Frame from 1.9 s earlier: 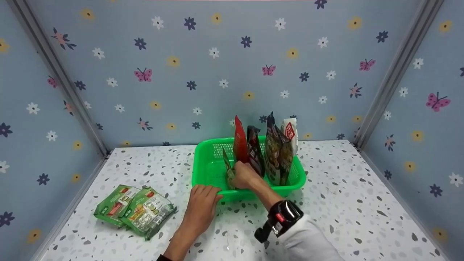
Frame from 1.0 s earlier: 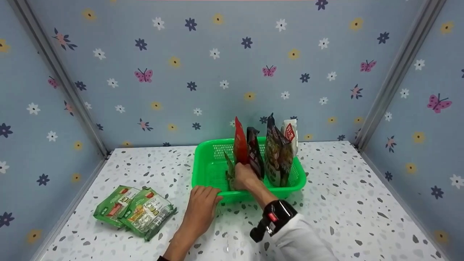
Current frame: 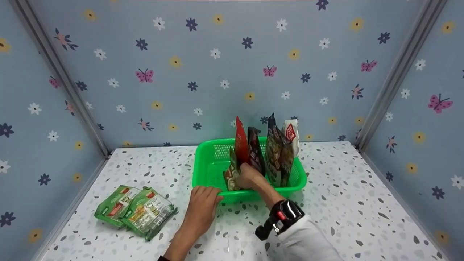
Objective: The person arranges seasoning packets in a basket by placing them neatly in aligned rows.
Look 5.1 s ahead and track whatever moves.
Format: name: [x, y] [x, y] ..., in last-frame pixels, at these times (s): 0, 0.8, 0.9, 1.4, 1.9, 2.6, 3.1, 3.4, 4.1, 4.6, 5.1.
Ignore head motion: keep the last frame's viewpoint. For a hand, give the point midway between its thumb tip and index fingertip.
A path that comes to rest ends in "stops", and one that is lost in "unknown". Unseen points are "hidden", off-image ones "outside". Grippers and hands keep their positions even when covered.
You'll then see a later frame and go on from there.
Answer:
left hand: [219, 191] [219, 191] [219, 191] [218, 191] [218, 191] [219, 191] [219, 191] [219, 191] [219, 191] [194, 183] [142, 189]
right hand: [234, 174] [236, 166] [236, 167] [234, 168] [237, 167] [231, 169] [234, 166] [239, 182] [244, 189] stops

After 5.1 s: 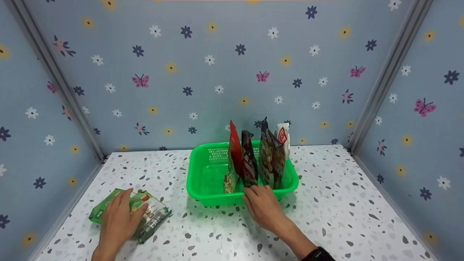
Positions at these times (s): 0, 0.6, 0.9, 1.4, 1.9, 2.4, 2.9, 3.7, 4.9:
yellow and green corn soup packet: [147, 215] [146, 215] [144, 214] [146, 204] [160, 193] [202, 189] [229, 195] [233, 196] [250, 184]
left hand: [137, 192] [129, 199] [127, 199] [134, 191] [150, 178] [194, 176] [222, 180] [227, 182] [243, 187]
right hand: [237, 190] [237, 191] [237, 191] [237, 191] [237, 191] [237, 180] [238, 172] [239, 186] [258, 172]

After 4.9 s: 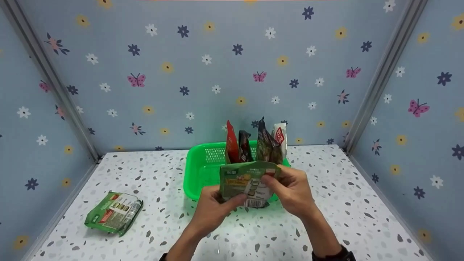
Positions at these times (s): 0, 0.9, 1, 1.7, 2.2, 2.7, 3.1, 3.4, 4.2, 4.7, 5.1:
yellow and green corn soup packet: [249, 184] [235, 173] [234, 172] [236, 172] [241, 175] [243, 175] [255, 167] [264, 162] [265, 161] [246, 164] [219, 162]
left hand: [241, 187] [228, 177] [226, 176] [221, 177] [227, 180] [233, 182] [244, 187] [227, 185] [202, 194] stops
right hand: [255, 172] [257, 162] [254, 164] [238, 175] [238, 176] [245, 176] [258, 170] [267, 164] [268, 162] [246, 163] [217, 158]

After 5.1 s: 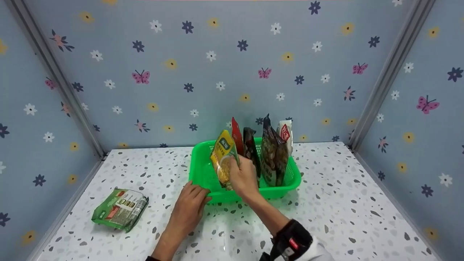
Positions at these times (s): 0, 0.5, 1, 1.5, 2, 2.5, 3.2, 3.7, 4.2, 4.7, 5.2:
yellow and green corn soup packet: [224, 159] [214, 164] [211, 169] [216, 165] [216, 165] [219, 164] [219, 164] [220, 164] stops
right hand: [223, 155] [213, 165] [213, 170] [214, 170] [214, 173] [215, 173] [213, 173] [209, 173] [213, 169] [216, 173] [218, 173]

